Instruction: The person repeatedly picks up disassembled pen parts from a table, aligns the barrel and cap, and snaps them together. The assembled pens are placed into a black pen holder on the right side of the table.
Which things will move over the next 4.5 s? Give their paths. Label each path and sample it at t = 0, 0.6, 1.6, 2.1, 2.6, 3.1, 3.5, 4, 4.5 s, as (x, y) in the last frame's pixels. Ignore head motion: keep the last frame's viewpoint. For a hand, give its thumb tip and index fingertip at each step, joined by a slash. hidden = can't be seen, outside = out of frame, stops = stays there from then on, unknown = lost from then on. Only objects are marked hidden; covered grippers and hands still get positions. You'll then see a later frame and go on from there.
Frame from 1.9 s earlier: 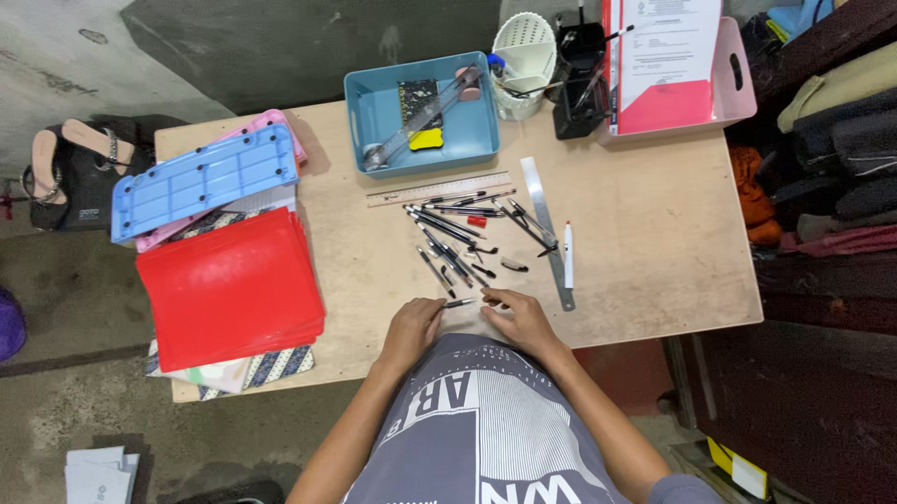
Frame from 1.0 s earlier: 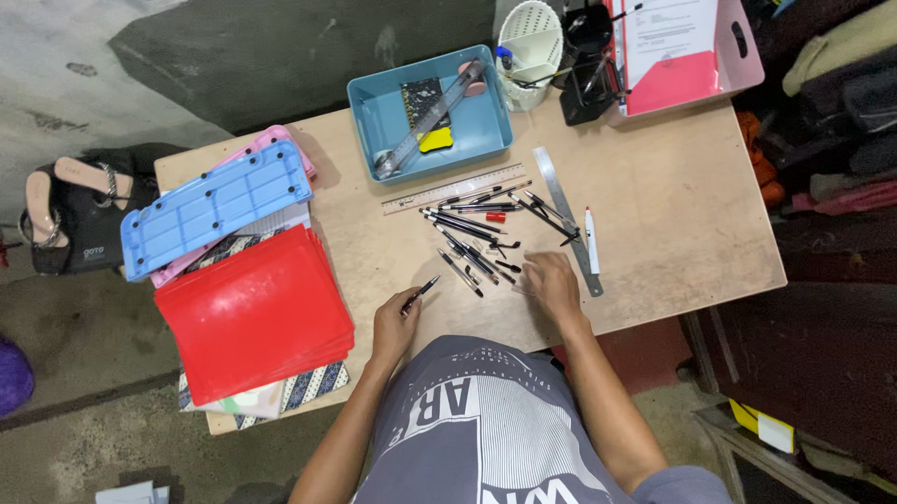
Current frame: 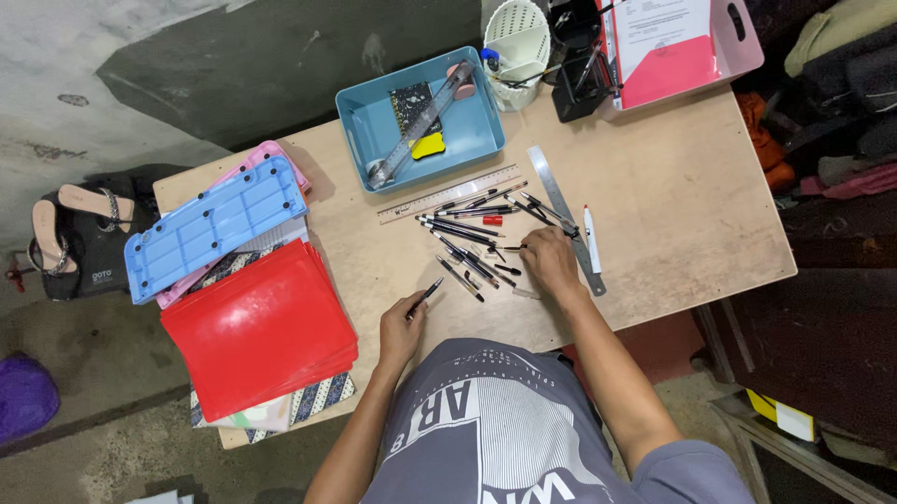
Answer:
black and clear pen: (423, 298) (480, 286) (528, 286) (518, 286) (513, 288) (515, 284) (516, 285) (503, 297) (505, 299)
black pen cap: (513, 248) (539, 290) (556, 275) (525, 252) (520, 254) (524, 256) (527, 262) (514, 296) (516, 297)
left hand: (423, 306)/(423, 292) (473, 293)/(477, 280) (521, 296)/(524, 288) (518, 282)/(527, 279) (514, 288)/(524, 282) (514, 286)/(524, 279) (514, 287)/(524, 283) (486, 302)/(490, 298) (482, 302)/(484, 298)
right hand: (522, 252)/(524, 246) (543, 296)/(546, 283) (558, 282)/(557, 267) (527, 260)/(528, 240) (521, 259)/(523, 246) (539, 254)/(534, 232) (541, 262)/(527, 251) (523, 303)/(521, 292) (528, 306)/(527, 294)

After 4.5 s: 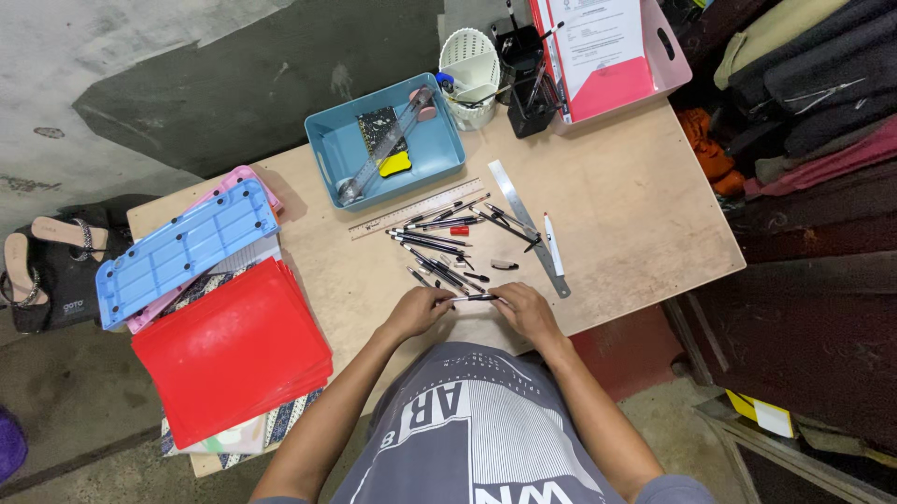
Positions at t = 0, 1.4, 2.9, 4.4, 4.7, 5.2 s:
black and clear pen: (472, 298) (460, 271) (486, 288) (534, 91) stops
black pen cap: (484, 297) (472, 289) (462, 294) hidden hidden hidden
left hand: (451, 303)/(453, 300) (461, 266)/(463, 276) (458, 296)/(460, 295) (501, 276)/(497, 271) (507, 267)/(503, 263) (487, 287)/(483, 280)
right hand: (494, 303)/(493, 292) (484, 296)/(482, 286) (516, 283)/(514, 277) (562, 99)/(560, 89) (566, 102)/(565, 85) (570, 253)/(567, 236)

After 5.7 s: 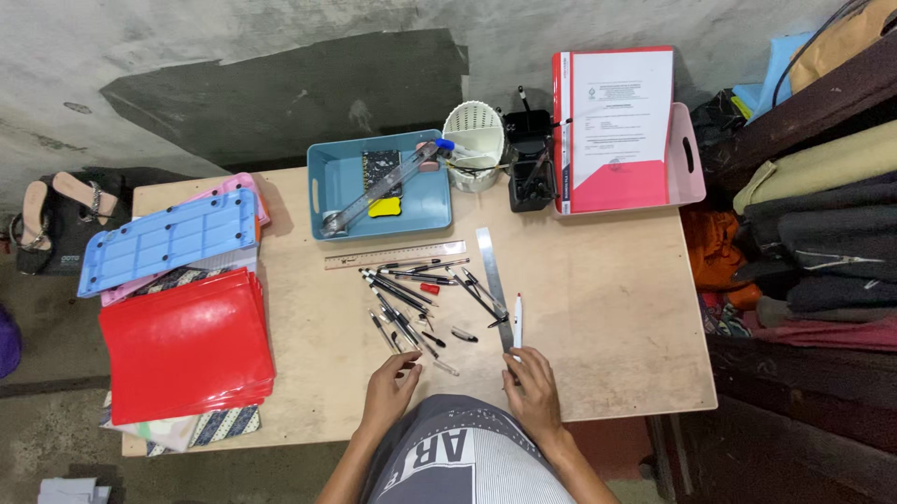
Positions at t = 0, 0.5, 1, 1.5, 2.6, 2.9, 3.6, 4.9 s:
left hand: (418, 366)/(419, 353) (386, 367)/(389, 353) (350, 366)/(354, 353) (352, 353)/(356, 340) (371, 347)/(374, 335) (401, 329)/(405, 313) (413, 332)/(429, 308) (374, 354)/(380, 343)
right hand: (504, 374)/(507, 356) (473, 378)/(476, 362) (434, 382)/(436, 366) (430, 358)/(432, 344) (473, 304)/(475, 301) (475, 306)/(476, 302) (445, 330)/(447, 321) (419, 346)/(411, 327)

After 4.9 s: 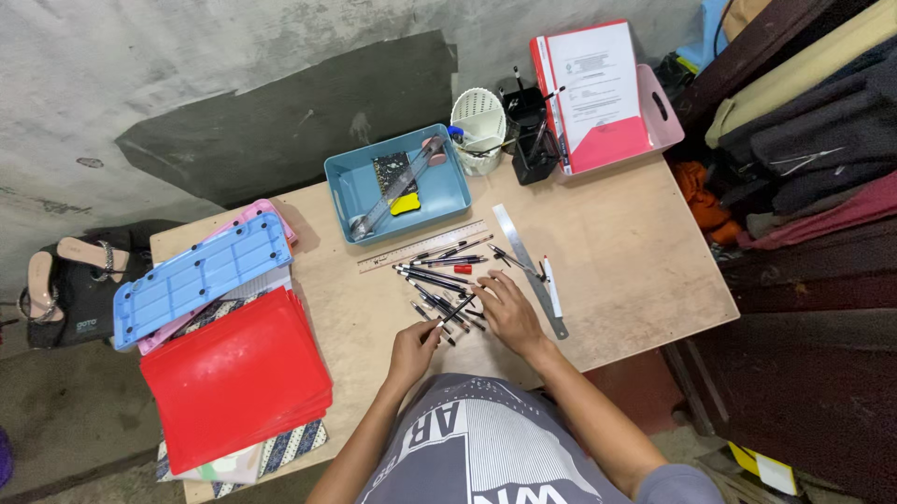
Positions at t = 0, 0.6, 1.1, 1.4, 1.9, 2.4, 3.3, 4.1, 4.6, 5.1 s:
black pencil with white band: (457, 309) (469, 322) (467, 316) (458, 321) (475, 315) (462, 309) (456, 310) (460, 317) (458, 309) (451, 292)
left hand: (437, 331)/(438, 322) (448, 341)/(455, 335) (429, 340)/(433, 333) (422, 326)/(427, 317) (455, 328)/(470, 298) (419, 315)/(431, 283) (423, 268)/(430, 266) (450, 311)/(456, 314) (455, 312)/(460, 312) (452, 304)/(455, 302)
right hand: (485, 304)/(475, 288) (497, 306)/(480, 282) (504, 311)/(495, 285) (493, 327)/(489, 313) (482, 324)/(478, 315) (488, 325)/(486, 326) (474, 336)/(470, 321) (476, 334)/(476, 320) (440, 288)/(442, 282) (451, 277)/(451, 275)

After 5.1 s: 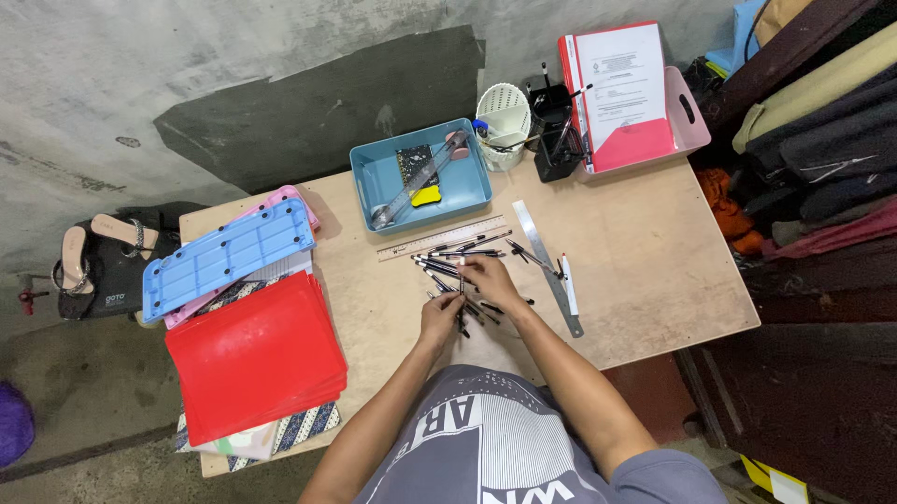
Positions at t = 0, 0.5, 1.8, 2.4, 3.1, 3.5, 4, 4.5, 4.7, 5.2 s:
black pencil with white band: (461, 287) (487, 330) (588, 184) (581, 134) (589, 147) stops
left hand: (461, 298)/(464, 296) (469, 340)/(470, 336) (510, 305)/(500, 291) (503, 304)/(496, 293) (492, 303)/(487, 290) (486, 303)/(483, 288) (454, 329)/(451, 310) (449, 326)/(445, 308) (454, 325)/(450, 307) (470, 328)/(468, 313)
right hand: (462, 270)/(462, 269) (506, 324)/(501, 324) (638, 176)/(645, 160) (591, 97)/(596, 85) (569, 256)/(571, 245) (557, 313)/(562, 298) (544, 323)/(557, 299) (552, 329)/(563, 307) (560, 326)/(570, 303) (570, 329)/(576, 310)

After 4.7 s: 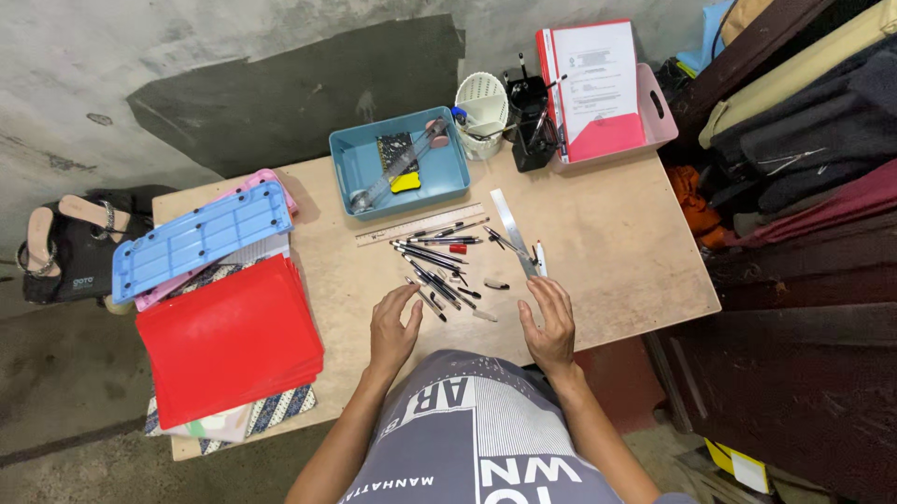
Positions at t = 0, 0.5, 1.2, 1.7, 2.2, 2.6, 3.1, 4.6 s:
clear pen with black grip: (426, 298) (426, 298) (426, 298) (426, 298) (422, 304) (418, 320) (428, 306) (445, 301)
left hand: (421, 304)/(417, 286) (438, 308)/(436, 293) (406, 308)/(406, 293) (405, 285)/(408, 276) (399, 293)/(401, 287) (391, 319)/(397, 310) (407, 323)/(408, 314) (414, 302)/(420, 282)
right hand: (522, 302)/(531, 280) (534, 307)/(540, 289) (476, 315)/(475, 301) (439, 319)/(446, 317) (435, 318)/(440, 317) (436, 326)/(438, 322) (451, 293)/(450, 287) (458, 314)/(459, 303)

